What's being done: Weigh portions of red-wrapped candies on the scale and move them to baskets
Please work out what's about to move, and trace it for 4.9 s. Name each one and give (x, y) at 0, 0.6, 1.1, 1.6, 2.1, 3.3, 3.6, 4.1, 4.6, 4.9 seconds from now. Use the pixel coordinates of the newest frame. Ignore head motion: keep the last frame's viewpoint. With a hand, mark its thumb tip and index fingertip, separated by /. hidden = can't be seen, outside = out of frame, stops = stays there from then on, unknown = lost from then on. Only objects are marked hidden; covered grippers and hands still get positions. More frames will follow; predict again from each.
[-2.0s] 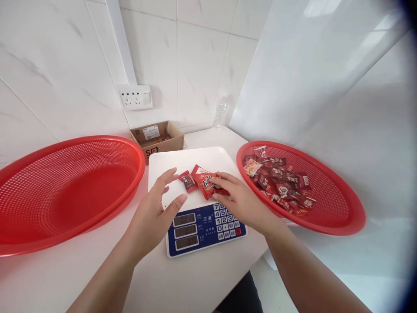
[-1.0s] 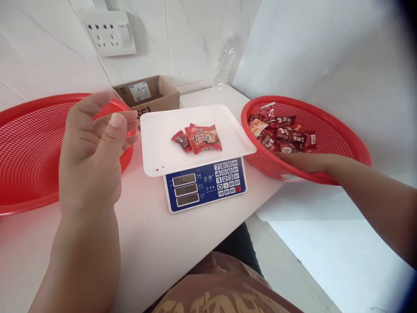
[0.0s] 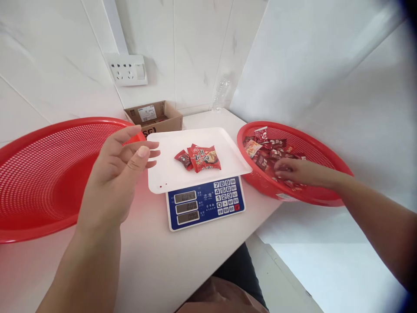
small dark red candy: hidden (191, 163) (188, 176) stops
small red and white candy: hidden (205, 164) (230, 174) (228, 184) (209, 171) (208, 175) (208, 175) (207, 179) (252, 177) (268, 186)
left hand: (147, 148)/(141, 129) (167, 160)/(160, 139) (148, 152)/(143, 133) (152, 154)/(148, 134) (155, 156)/(151, 134) (146, 152)/(142, 131) stops
right hand: (276, 164)/(277, 166) (196, 173)/(182, 156) (225, 179)/(211, 165) (222, 186)/(216, 176) (216, 176)/(203, 169) (229, 189)/(222, 185) (213, 187)/(207, 176) (210, 182)/(203, 177) (261, 175)/(253, 169) (277, 177)/(267, 174)

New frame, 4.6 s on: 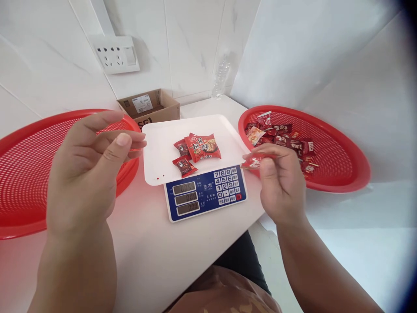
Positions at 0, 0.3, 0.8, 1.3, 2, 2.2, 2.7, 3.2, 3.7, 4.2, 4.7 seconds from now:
small dark red candy: (182, 149) (182, 149) (182, 149) (182, 149) (182, 149) (182, 149) (182, 149) (182, 149) (179, 144) (147, 146) (105, 149)
small dark red candy: (184, 166) (184, 166) (187, 166) (197, 164) (197, 164) (197, 164) (199, 161) (127, 174) (26, 192) stops
small red and white candy: (253, 163) (271, 171) (297, 170) (300, 155) hidden hidden hidden hidden hidden hidden hidden
left hand: (130, 137)/(124, 115) (133, 138)/(126, 116) (182, 171)/(187, 168) (176, 162)/(177, 155) (167, 157)/(167, 151) (172, 159)/(170, 152) (213, 168)/(199, 132) (166, 146)/(173, 145) (164, 152)/(173, 137) (122, 129)/(127, 126) (218, 158)/(209, 134)
right hand: (263, 160)/(255, 154) (281, 161)/(270, 160) (307, 161)/(299, 157) (308, 152)/(303, 145) (264, 163)/(262, 152) (264, 162)/(261, 151) (262, 163)/(256, 152) stops

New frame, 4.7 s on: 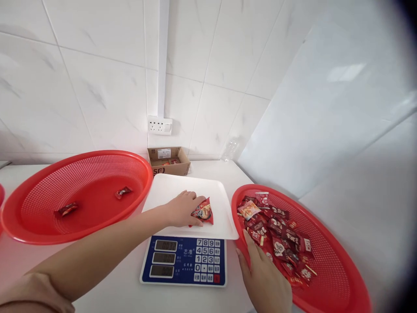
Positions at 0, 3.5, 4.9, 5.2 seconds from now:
large red snack packets: (203, 211) (103, 199) stops
small red and white candy: hidden hidden (213, 217) (201, 219)
left hand: (205, 226)/(206, 199) (164, 225)/(168, 208) (148, 202)/(152, 194) (150, 207)/(144, 183)
right hand: (248, 248)/(246, 234) (249, 205)/(248, 193) (205, 214)/(206, 201) (207, 214)/(204, 200)

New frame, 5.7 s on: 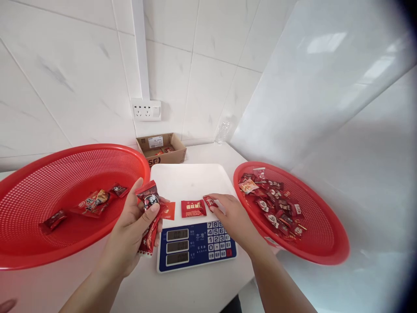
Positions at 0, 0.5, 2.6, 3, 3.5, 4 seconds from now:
orange-red flat packet: (167, 210) hidden (163, 219) (160, 220) (158, 217) (159, 216)
long shiny red candy: (149, 237) (169, 252) (143, 246) (138, 249) (137, 245) (138, 244)
small dark red candy: (149, 197) (190, 236) (194, 190) stops
pastel pink and blue packet: hidden hidden (247, 167) (201, 180) (207, 189) (210, 189)
dark red packet with white lettering: hidden hidden (240, 175) (190, 194) (190, 194) (179, 198)
left hand: (161, 204)/(145, 180) (192, 241)/(195, 245) (163, 213)/(160, 207) (156, 213)/(155, 208) (156, 209)/(155, 206) (156, 210)/(156, 206)
right hand: (215, 204)/(208, 196) (201, 233)/(199, 236) (247, 180)/(247, 174) (202, 191)/(200, 183) (210, 187)/(203, 179) (181, 201)/(174, 193)

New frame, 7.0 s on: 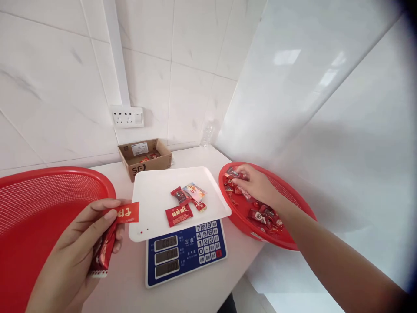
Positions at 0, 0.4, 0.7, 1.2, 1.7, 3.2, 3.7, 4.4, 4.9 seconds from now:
orange-red flat packet: (127, 213) (127, 216) (123, 214) (124, 212) (127, 212) (126, 217) (151, 232) (205, 219) (201, 211)
long shiny red candy: (105, 249) (103, 256) (98, 252) (104, 247) (107, 247) (100, 261) (127, 270) (126, 251) (120, 242)
small dark red candy: (236, 175) (180, 200) (166, 203) stops
left hand: (121, 216)/(112, 203) (121, 218)/(115, 208) (113, 215)/(108, 206) (114, 213)/(115, 206) (120, 213)/(118, 204) (120, 221)/(113, 211) (145, 227)/(145, 222) (140, 216)/(141, 207) (129, 216)/(126, 197)
right hand: (234, 179)/(234, 175) (189, 202)/(184, 195) (239, 194)/(234, 185) (235, 216)/(236, 204) (235, 216)/(234, 203) (227, 215)/(218, 206) (208, 238)/(198, 233) (210, 222)/(208, 229) (221, 213)/(217, 204)

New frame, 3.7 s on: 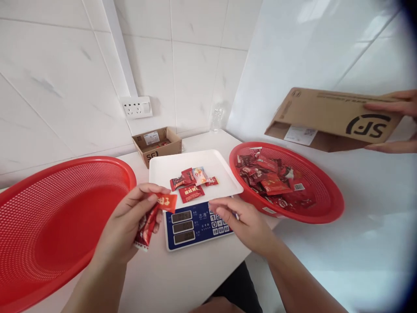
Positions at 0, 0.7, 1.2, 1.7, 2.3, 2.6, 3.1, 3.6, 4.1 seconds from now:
orange-red flat packet: (166, 202) (216, 195) (212, 189) stops
long shiny red candy: (147, 226) (145, 213) (140, 207) (146, 205) (237, 216) hidden hidden hidden hidden
left hand: (159, 194)/(159, 192) (154, 186)/(155, 181) (145, 186)/(141, 173) (148, 192)/(139, 175) (200, 231)/(208, 209) (183, 198)/(190, 183) (172, 183)/(185, 168) (181, 180)/(187, 177) unknown
right hand: (217, 207)/(208, 204) (220, 196)/(219, 203) (230, 187)/(227, 181) (216, 208)/(211, 204) (230, 214)/(220, 209) (266, 185)/(272, 166) (244, 196)/(237, 182) stops

